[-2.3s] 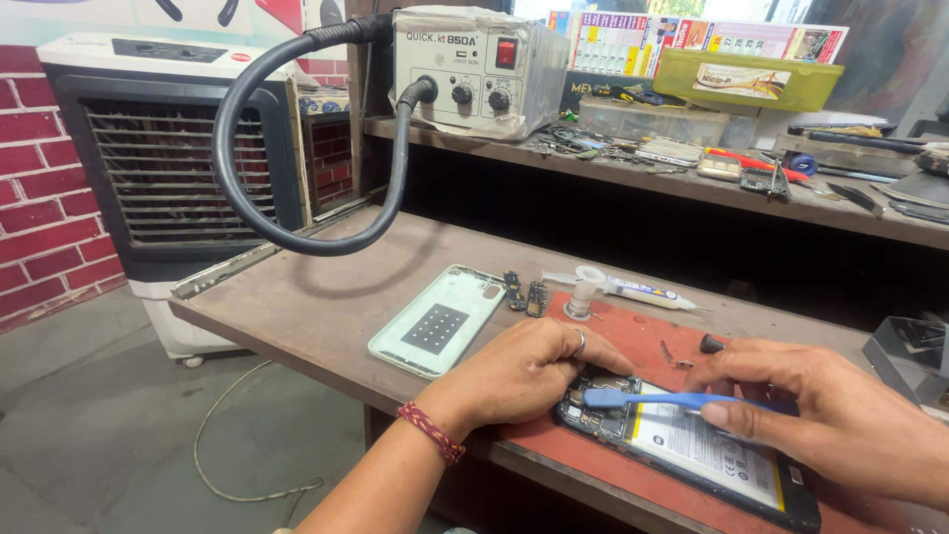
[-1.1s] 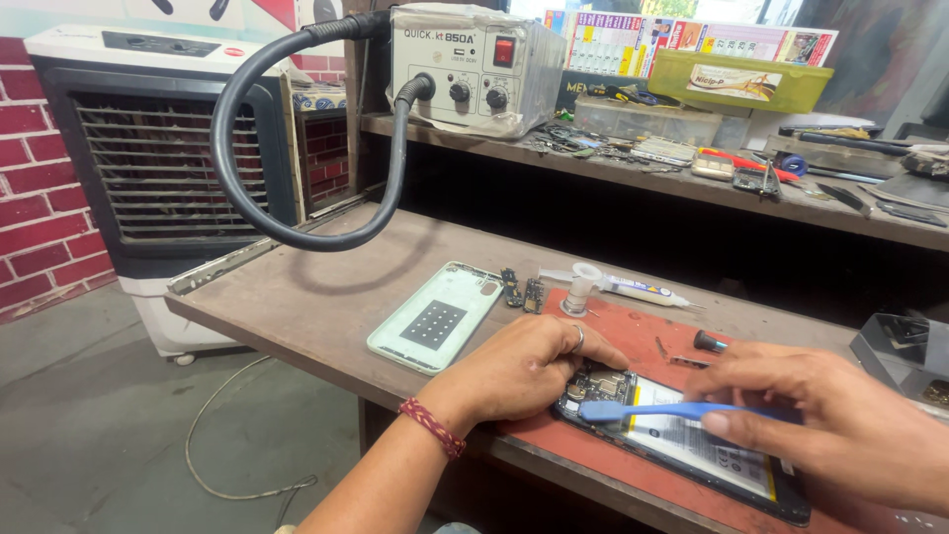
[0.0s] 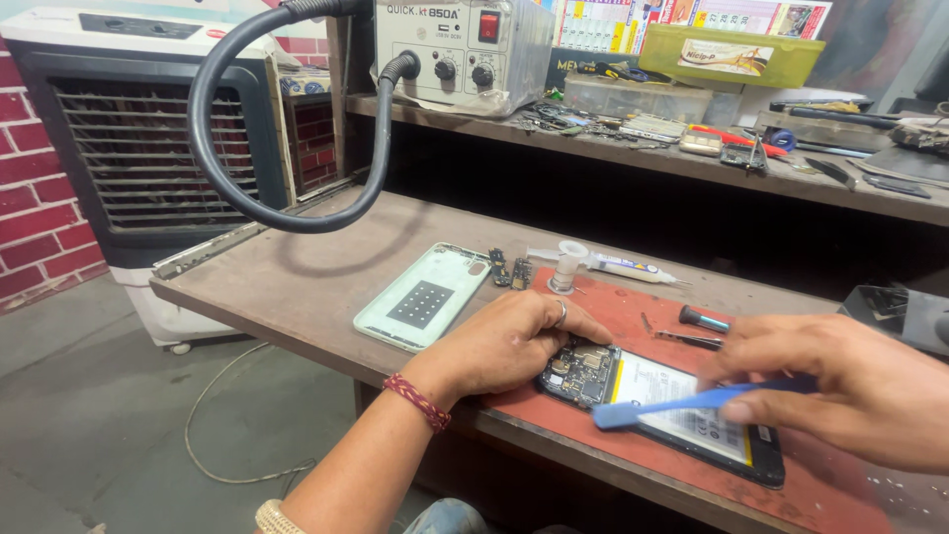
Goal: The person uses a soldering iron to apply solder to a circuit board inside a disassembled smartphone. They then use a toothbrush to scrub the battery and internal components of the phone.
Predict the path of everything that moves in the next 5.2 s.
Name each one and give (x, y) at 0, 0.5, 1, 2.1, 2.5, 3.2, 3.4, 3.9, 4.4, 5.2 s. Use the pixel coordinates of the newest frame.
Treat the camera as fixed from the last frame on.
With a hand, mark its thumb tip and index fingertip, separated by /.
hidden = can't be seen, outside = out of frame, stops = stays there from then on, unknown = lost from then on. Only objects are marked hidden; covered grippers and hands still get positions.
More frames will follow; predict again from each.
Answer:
blue toothbrush: (719, 396) (696, 394) (778, 413) (770, 418) (850, 424) (854, 437) (858, 409) (849, 409) (866, 434) (919, 459)
left hand: (562, 344)/(606, 340) (601, 373)/(619, 344) (606, 413)/(621, 341) (597, 414)/(617, 348) (599, 410)/(621, 346) (721, 471)/(710, 368) stops
right hand: (732, 417)/(701, 392) (711, 412)/(689, 387) (791, 436)/(756, 410) (788, 446)/(753, 423) (879, 442)/(834, 420) (856, 448)/(830, 420) (850, 420)/(825, 391) (846, 417)/(812, 380) (877, 448)/(828, 405) (939, 480)/(883, 451)

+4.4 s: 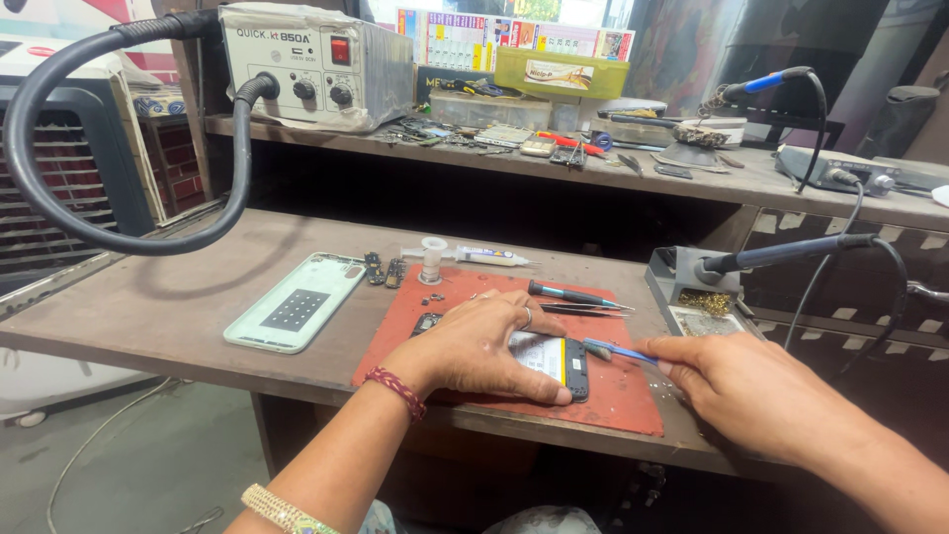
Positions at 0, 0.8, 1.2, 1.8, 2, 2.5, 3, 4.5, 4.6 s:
blue toothbrush: (661, 362) (693, 374) (683, 375) (662, 385) (643, 383) (641, 387) (667, 395) (553, 360) (565, 366)
left hand: (557, 406)/(556, 334) (556, 407)/(557, 334) (551, 405)/(558, 335) (534, 392)/(560, 337) (532, 390)/(557, 332) (531, 388)/(557, 332) (511, 388)/(524, 332) (461, 358)/(483, 326) (461, 359)/(483, 326)
right hand: (665, 370)/(639, 346) (702, 385)/(675, 374) (665, 391)/(646, 373) (650, 406)/(625, 387) (640, 403)/(621, 386) (635, 405)/(619, 384) (655, 413)/(641, 393) (544, 380)/(538, 362) (556, 383)/(548, 365)

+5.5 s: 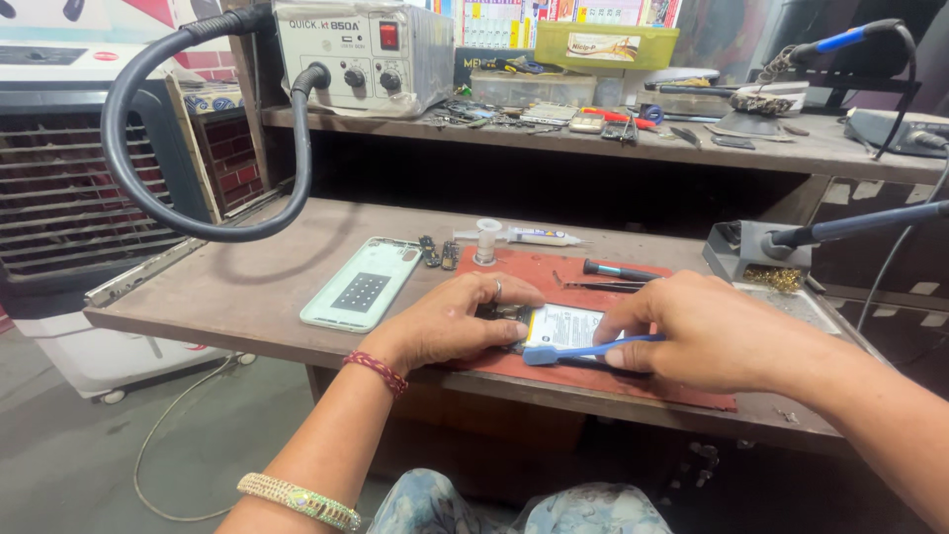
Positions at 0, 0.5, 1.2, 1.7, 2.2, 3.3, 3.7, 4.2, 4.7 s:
blue toothbrush: (623, 344) (731, 360) (647, 346) (570, 328) (565, 304) (545, 291) stops
left hand: (519, 335)/(540, 306) (522, 335)/(542, 308) (514, 303)/(541, 288) (499, 299)/(539, 282) (499, 282)/(537, 264) (482, 239)/(513, 240) stops
right hand: (616, 363)/(609, 342) (721, 380)/(710, 360) (640, 365)/(630, 342) (569, 347)/(554, 325) (553, 321)/(551, 304) (526, 322)/(519, 308) (533, 317)/(528, 317) (534, 317)/(532, 318) (535, 312)/(542, 318)

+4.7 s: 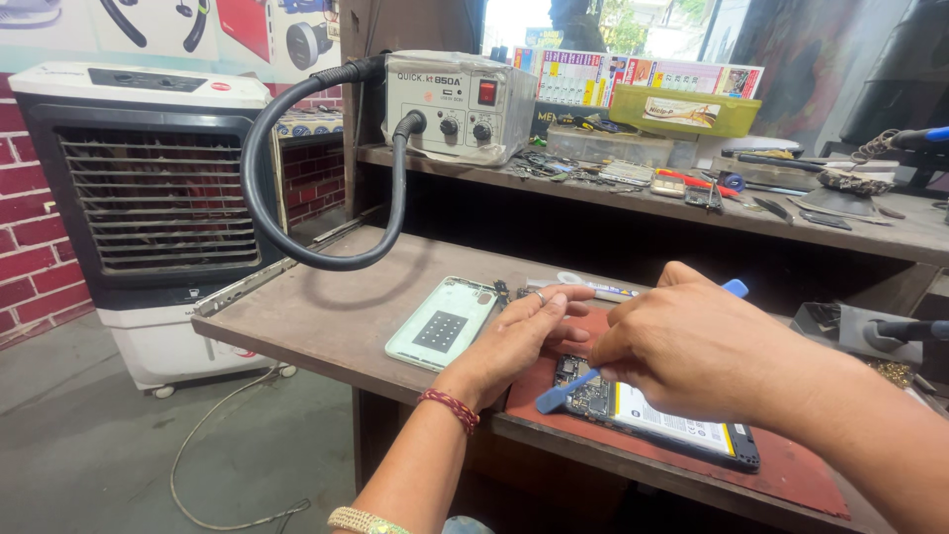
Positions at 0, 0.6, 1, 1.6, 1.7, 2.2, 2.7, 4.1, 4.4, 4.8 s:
blue toothbrush: (630, 352) (634, 329) (642, 319) (651, 328) (653, 330) (644, 335) (642, 330) (686, 344) (735, 353) (719, 352)
left hand: (562, 294)/(591, 296) (546, 277)/(583, 286) (544, 274)/(584, 288) (570, 347)/(584, 300) (567, 350)/(584, 304) (558, 355)/(584, 309) (558, 356)/(584, 308) (548, 360)/(582, 332) (547, 360)/(580, 335) (592, 358)/(615, 341)
right hand: (618, 379)/(624, 386) (603, 364)/(597, 349) (613, 338)/(602, 326) (638, 339)/(639, 341) (644, 341)/(644, 343) (636, 341)/(630, 337) (629, 338)/(617, 325) (672, 354)/(664, 343) (731, 359)/(717, 351) (708, 362)/(693, 340)

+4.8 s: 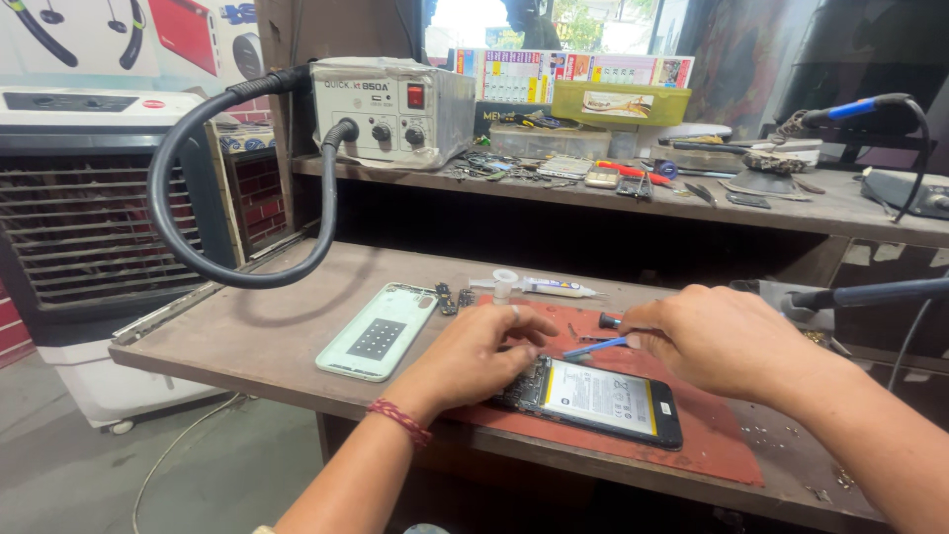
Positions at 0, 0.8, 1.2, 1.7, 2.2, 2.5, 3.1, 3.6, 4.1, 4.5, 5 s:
blue toothbrush: (647, 335) (691, 352) (748, 367) (731, 366) (755, 374) (757, 373) (773, 370) (776, 386) (775, 379) (774, 385) (770, 390)
left hand: (530, 352)/(552, 334) (572, 368)/(577, 360) (572, 367)/(578, 357) (615, 375)/(615, 366) (612, 376)/(610, 364) (611, 376)/(610, 365) (612, 379)/(611, 368) (615, 379)/(616, 365) (633, 401)/(627, 367) (638, 433)/(643, 371) (621, 433)/(635, 370)
right hand: (636, 346)/(625, 326) (681, 363)/(668, 342) (735, 373)/(726, 360) (727, 380)/(705, 358) (751, 382)/(729, 362) (756, 385)/(728, 359) (743, 371)/(724, 354) (733, 383)/(721, 369) (743, 376)/(732, 362) (744, 380)/(733, 365) (735, 388)/(723, 370)

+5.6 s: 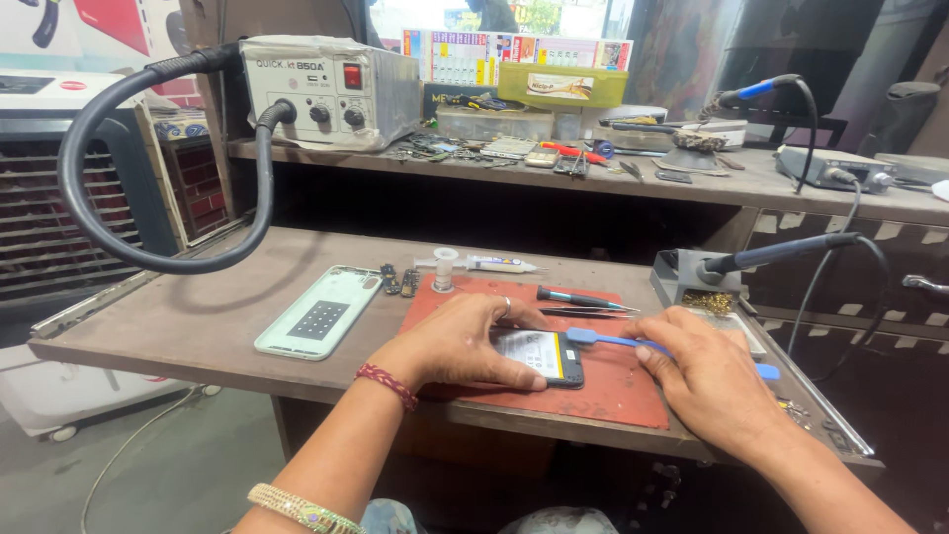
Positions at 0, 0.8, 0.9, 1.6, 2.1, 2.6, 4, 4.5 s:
blue toothbrush: (670, 352) (669, 370) (678, 372) (679, 366) (683, 371) (665, 356) (671, 345) (663, 342)
right hand: (633, 352)/(622, 328) (640, 362)/(625, 343) (644, 364)/(631, 349) (648, 358)/(635, 346) (655, 361)/(638, 345) (635, 354)/(612, 325) (625, 355)/(614, 321) (623, 352)/(614, 328)

